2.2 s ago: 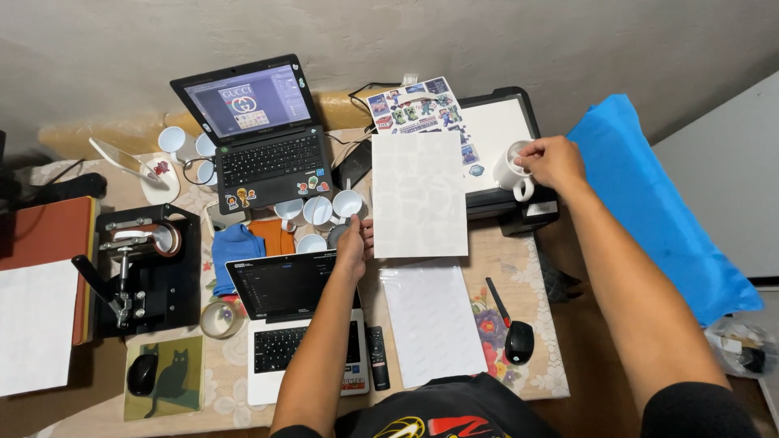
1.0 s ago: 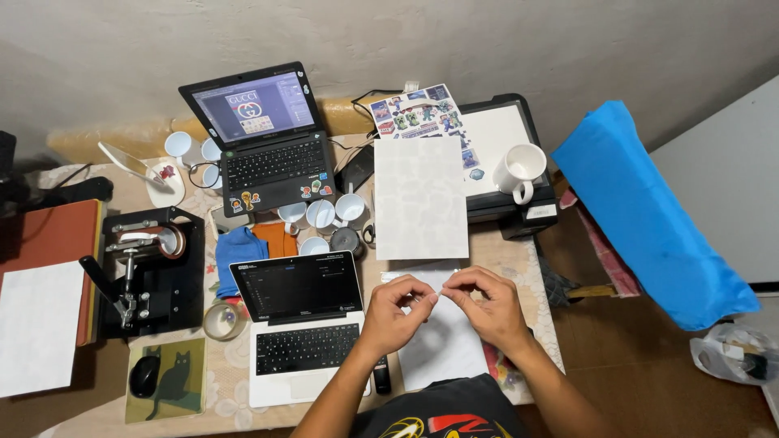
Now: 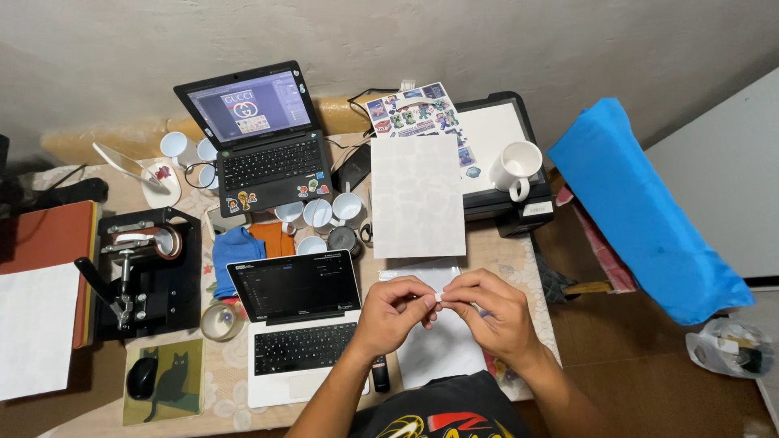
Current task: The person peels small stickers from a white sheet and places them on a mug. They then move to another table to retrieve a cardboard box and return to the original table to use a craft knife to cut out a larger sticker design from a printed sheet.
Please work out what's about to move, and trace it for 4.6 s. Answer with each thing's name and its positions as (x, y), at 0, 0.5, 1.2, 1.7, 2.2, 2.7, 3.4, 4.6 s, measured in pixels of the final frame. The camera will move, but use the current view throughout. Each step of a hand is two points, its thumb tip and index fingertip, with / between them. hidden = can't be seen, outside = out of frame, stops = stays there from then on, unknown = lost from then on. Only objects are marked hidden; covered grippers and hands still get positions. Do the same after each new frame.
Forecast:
left hand: (434, 298)/(438, 303) (432, 300)/(438, 310) (433, 302)/(435, 309) (435, 299)/(440, 306) (435, 297)/(438, 301) (431, 298)/(432, 304) (433, 302)/(433, 308) (375, 184)/(370, 182)
right hand: (444, 301)/(445, 296) (444, 306)/(440, 301) (442, 307)/(439, 300) (446, 302)/(441, 299) (443, 301)/(445, 296) (439, 302)/(439, 299) (442, 302)/(440, 298) (465, 222)/(451, 223)

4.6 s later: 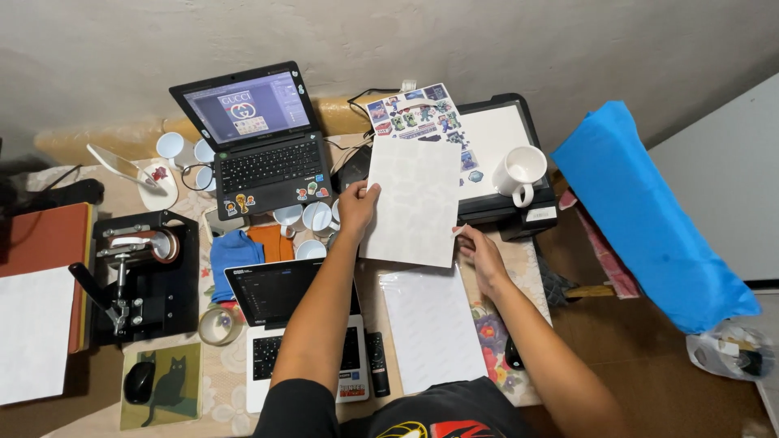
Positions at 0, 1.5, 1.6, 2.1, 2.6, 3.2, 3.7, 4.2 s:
white sheet with faint print showing through: (411, 202) (437, 311) (430, 301) (393, 315) (395, 311) (395, 308) (393, 315) (392, 322)
small piece of tape: hidden hidden hidden (412, 234) (413, 230) (413, 229) (421, 244) (425, 261)
left hand: (376, 187)/(371, 185) (421, 282)/(408, 276) (412, 280)/(404, 274) (395, 268)/(381, 276) (399, 256)/(383, 267) (399, 252)/(384, 267) (402, 259)/(388, 273) (402, 261)/(394, 273)
right hand: (467, 227)/(453, 228) (421, 234)/(421, 244) (430, 229)/(427, 239) (413, 219)/(406, 217) (417, 221)/(410, 221) (422, 213)/(414, 218) (425, 244)/(413, 228) (427, 252)/(413, 236)

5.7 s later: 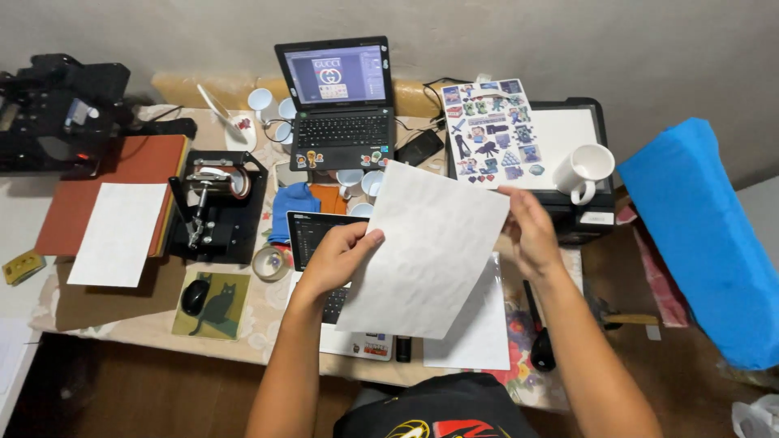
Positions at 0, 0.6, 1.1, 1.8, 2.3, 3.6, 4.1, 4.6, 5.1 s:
white sheet with faint print showing through: (424, 251) (248, 306) (134, 344) (31, 307) (12, 300) outside stops
left hand: (374, 231)/(377, 243) (198, 347)/(198, 325) (77, 389)/(86, 374) outside outside (106, 279)/(111, 279) (98, 284)/(111, 282) (130, 321)/(135, 318) (232, 382)/(231, 384)
right hand: (516, 196)/(502, 188) (273, 321)/(282, 313) (144, 352)/(154, 334) (72, 315)/(75, 315) (79, 312)/(85, 313) (135, 284)/(138, 293) (129, 290)/(136, 296) (157, 333)/(163, 333) (284, 433)/(288, 430)

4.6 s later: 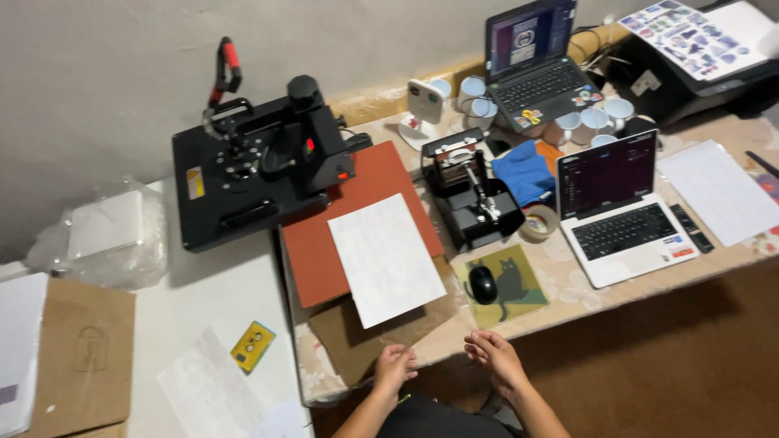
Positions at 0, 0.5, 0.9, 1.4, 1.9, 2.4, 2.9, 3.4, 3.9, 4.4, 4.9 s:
pack of transfer paper in clear sleeve: (718, 191) (718, 191) (718, 191) (700, 202) (694, 202) (707, 198) (729, 179) (742, 149) (725, 160) (670, 221) (587, 349)
left hand: (412, 348)/(405, 347) (574, 345)/(574, 348) (643, 289)/(645, 290) (698, 212)/(662, 213) (691, 198)/(687, 205) (701, 194)/(678, 199) (709, 184)/(683, 193) (731, 169)/(713, 159) (735, 174)/(712, 170) (684, 249)/(652, 242) (621, 387)/(584, 378)
right hand: (474, 334)/(472, 335) (658, 364)/(653, 363) (736, 302)/(729, 301) (762, 228)/(759, 229) (739, 204)/(739, 198) (747, 193)/(743, 198) outside/(774, 167) outside outside (767, 190)/(749, 189) (661, 307)/(654, 304)

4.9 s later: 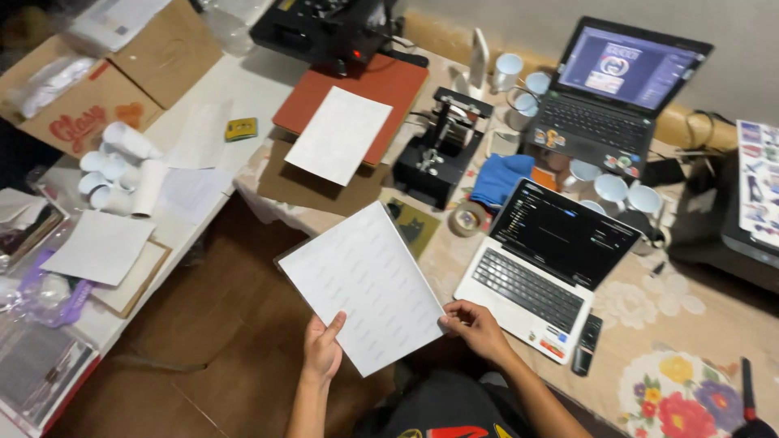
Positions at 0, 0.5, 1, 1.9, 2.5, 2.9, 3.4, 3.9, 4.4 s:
pack of transfer paper in clear sleeve: (363, 287) (273, 258) (208, 171) (241, 88) (253, 90) stops
stained off-white sheet: (131, 280) (131, 280) (131, 280) (131, 280) (131, 280) (131, 280) (131, 280) (131, 280) (141, 261)
left hand: (342, 312)/(336, 292) (258, 285)/(255, 275) (200, 190)/(186, 216) (235, 96)/(231, 100) (206, 187)/(200, 186) (177, 277)/(153, 269) (166, 293)/(150, 271) (152, 283)/(149, 286) (150, 282)/(150, 284)
right hand: (441, 319)/(442, 316) (354, 268)/(355, 269) (320, 228)/(322, 227) (321, 229)/(326, 231) (316, 227)/(322, 228) (336, 265)/(341, 268) (291, 284)/(294, 286) (179, 296)/(177, 296) (160, 293)/(169, 289)

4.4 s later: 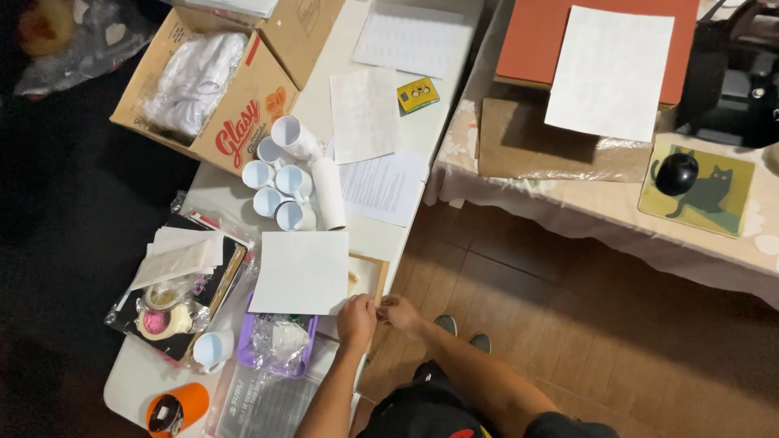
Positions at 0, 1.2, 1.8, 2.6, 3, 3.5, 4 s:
flat brown Art-Jet cardboard box: (377, 292) (393, 302) (387, 303) (392, 298) (435, 286) (502, 247) (649, 259)
stained off-white sheet: (362, 280) (362, 281) (361, 275) (344, 266) (349, 262) (354, 272) hidden
left hand: (371, 301)/(370, 303) (385, 311)/(373, 301) (368, 303)/(365, 287) (346, 299)/(339, 279) (342, 299)/(343, 280) (368, 308)/(349, 281) (593, 265)/(587, 243)
right hand: (375, 309)/(377, 302) (383, 311)/(391, 300) (390, 314)/(395, 297) (417, 303)/(423, 285) (478, 294)/(485, 277) (550, 294)/(557, 277) (661, 337)/(668, 317)

